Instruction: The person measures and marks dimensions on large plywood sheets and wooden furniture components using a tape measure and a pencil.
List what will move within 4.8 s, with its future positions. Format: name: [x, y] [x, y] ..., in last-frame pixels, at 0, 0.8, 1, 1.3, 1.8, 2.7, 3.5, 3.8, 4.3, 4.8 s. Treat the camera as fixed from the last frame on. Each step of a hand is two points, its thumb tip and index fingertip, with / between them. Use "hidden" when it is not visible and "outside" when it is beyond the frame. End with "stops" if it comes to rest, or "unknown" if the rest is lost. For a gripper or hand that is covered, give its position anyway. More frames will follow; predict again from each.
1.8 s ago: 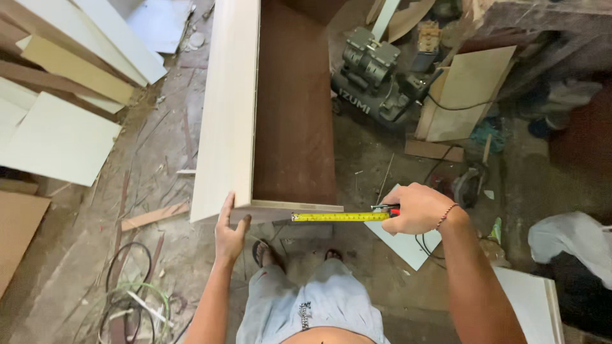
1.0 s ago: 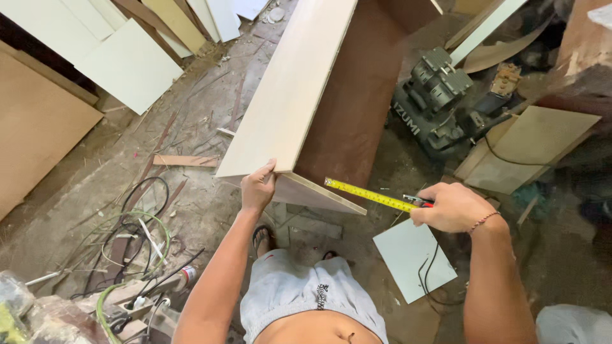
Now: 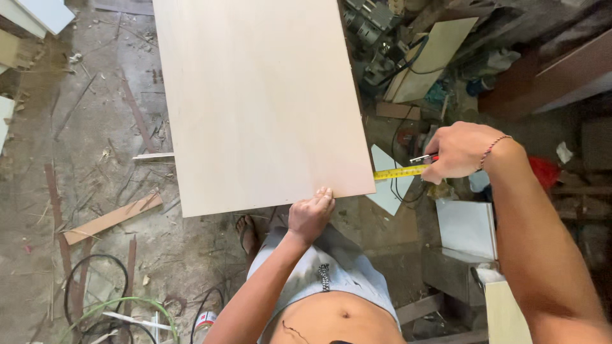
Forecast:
red and black tape measure with yellow blade: [430, 164] [398, 178] [397, 177] [411, 186] [437, 187] [425, 180] [417, 183] [412, 182] [473, 227] [301, 227]
black pencil: [423, 158] [394, 171] [394, 171] [407, 180] [433, 180] [418, 174] [411, 176] [407, 175] [479, 196] [317, 209]
left hand: [331, 198]/[330, 191] [327, 201]/[330, 191] [327, 200]/[330, 191] [326, 200]/[329, 193] [329, 199]/[330, 191] [336, 198]/[333, 187] [334, 199]/[331, 194] [336, 198]/[333, 195] [347, 212]/[344, 210] [286, 194]/[302, 204]
right hand: [437, 177]/[444, 180] [400, 189]/[405, 180] [397, 190]/[401, 178] [411, 198]/[419, 194] [445, 200]/[439, 189] [430, 192]/[434, 192] [420, 194]/[429, 199] [414, 194]/[419, 185] [462, 218]/[458, 201] [303, 211]/[299, 199]

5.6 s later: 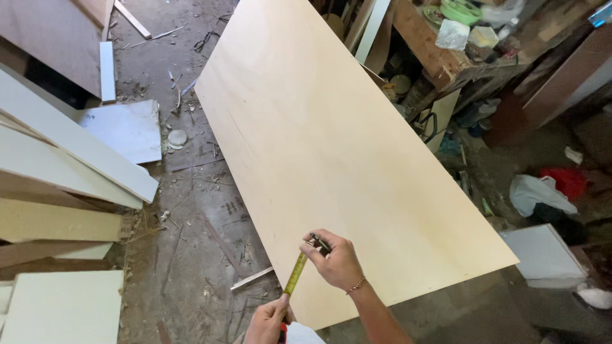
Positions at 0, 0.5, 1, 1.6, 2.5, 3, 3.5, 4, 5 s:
red and black tape measure with yellow blade: [281, 328] [261, 232] [267, 156] [288, 107] [319, 110] stops
black pencil: [320, 243] [326, 179] [332, 123] [349, 86] [370, 78] [368, 73] [351, 67] [345, 74] [344, 74]
left hand: [286, 296]/[290, 323] [270, 221]/[263, 245] [281, 151]/[271, 169] [309, 105]/[295, 119] [334, 100]/[333, 114] [334, 96]/[335, 108] [334, 90]/[328, 106] [334, 92]/[323, 103] [334, 90]/[319, 98]
right hand: [302, 246]/[304, 244] [304, 178]/[306, 177] [319, 116]/[319, 118] [337, 81]/[340, 85] [364, 80]/[366, 77] [364, 76]/[366, 74] [340, 68]/[338, 78] [338, 78]/[338, 81] [338, 78]/[337, 82]

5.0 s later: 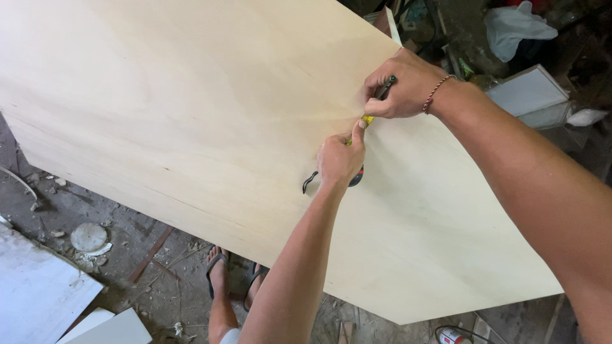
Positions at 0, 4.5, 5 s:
red and black tape measure with yellow blade: [355, 176] [181, 246] [217, 219]
black pencil: [383, 89] hidden [355, 233]
left hand: [362, 121]/[348, 155] [177, 197]/[189, 224] [217, 165]/[229, 194]
right hand: [376, 105]/[373, 112] outside [366, 223]/[345, 208]

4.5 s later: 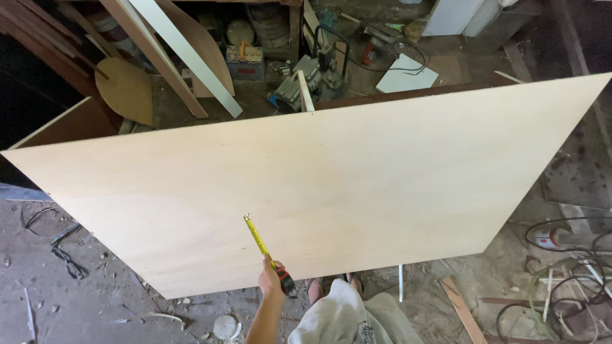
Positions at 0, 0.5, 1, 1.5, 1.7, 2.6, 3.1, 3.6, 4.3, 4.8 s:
red and black tape measure with yellow blade: [285, 281] [293, 251] [283, 272] [290, 260] [295, 260] [291, 270] [295, 259] [330, 251] [440, 295] [598, 341]
black pencil: hidden [375, 207] [334, 205] [365, 206] [382, 215] [375, 226] [390, 215] [447, 236] [550, 280] outside
left hand: [264, 255]/[281, 266] [274, 222]/[291, 233] [263, 244]/[282, 251] [274, 231]/[290, 241] [279, 232]/[296, 242] [273, 241]/[290, 251] [284, 227]/[300, 240] [331, 220]/[343, 232] [427, 258]/[441, 267] outside
right hand: [441, 316]/[433, 325] [375, 197]/[360, 197] [321, 208]/[327, 176] [351, 204]/[355, 182] [367, 211]/[358, 200] [363, 214]/[349, 208] [380, 205]/[365, 200] [444, 219]/[425, 212] [543, 263]/[520, 252] outside

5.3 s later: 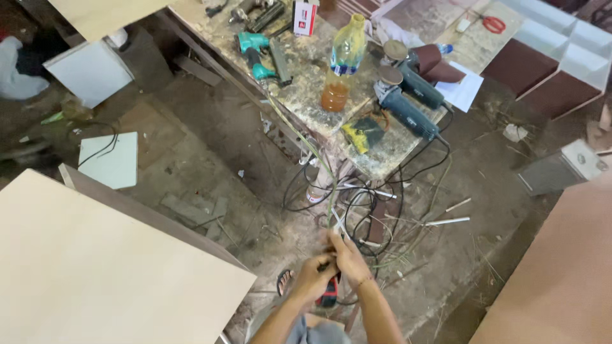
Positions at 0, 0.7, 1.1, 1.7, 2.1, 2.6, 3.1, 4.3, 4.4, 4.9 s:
red and black tape measure with yellow blade: [328, 290] [316, 182] [311, 197] [369, 178] [360, 196] outside outside outside outside outside
black pencil: [340, 238] hidden hidden hidden [346, 151] [274, 330] outside outside outside outside
left hand: [338, 261]/[335, 271] [287, 176]/[298, 179] [282, 206]/[291, 202] [355, 157]/[354, 157] [368, 173]/[341, 173] [288, 341]/[263, 333] outside outside outside outside
right hand: [333, 227]/[317, 232] [306, 156]/[297, 167] [302, 184]/[292, 194] [342, 145]/[336, 155] [336, 160]/[339, 170] outside outside outside outside outside

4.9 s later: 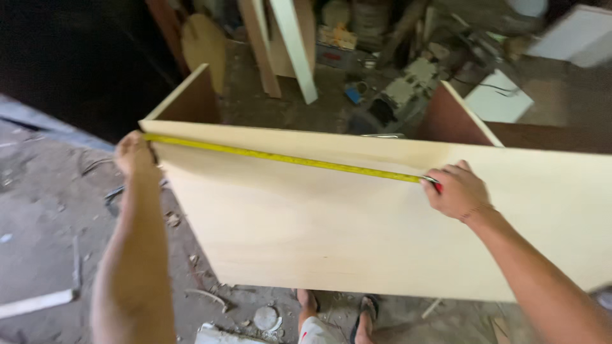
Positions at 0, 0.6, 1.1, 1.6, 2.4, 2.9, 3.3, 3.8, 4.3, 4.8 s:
red and black tape measure with yellow blade: [435, 185] [511, 158] [509, 166] [514, 144] [510, 140] [508, 141] [500, 145] [506, 143] stops
black pencil: [430, 180] [508, 152] [502, 161] [510, 139] [516, 137] [511, 139] [498, 145] [493, 150] stops
left hand: [139, 134]/[140, 133] [231, 139]/[216, 131] [450, 168]/[446, 152] [444, 142]/[446, 133] [424, 134]/[423, 132] [417, 134]/[418, 134] stops
right hand: [425, 183]/[429, 182] [499, 154]/[503, 146] [500, 165]/[499, 159] [508, 146]/[506, 137] [520, 142]/[515, 141] [514, 143]/[512, 142] [502, 146]/[505, 144] stops

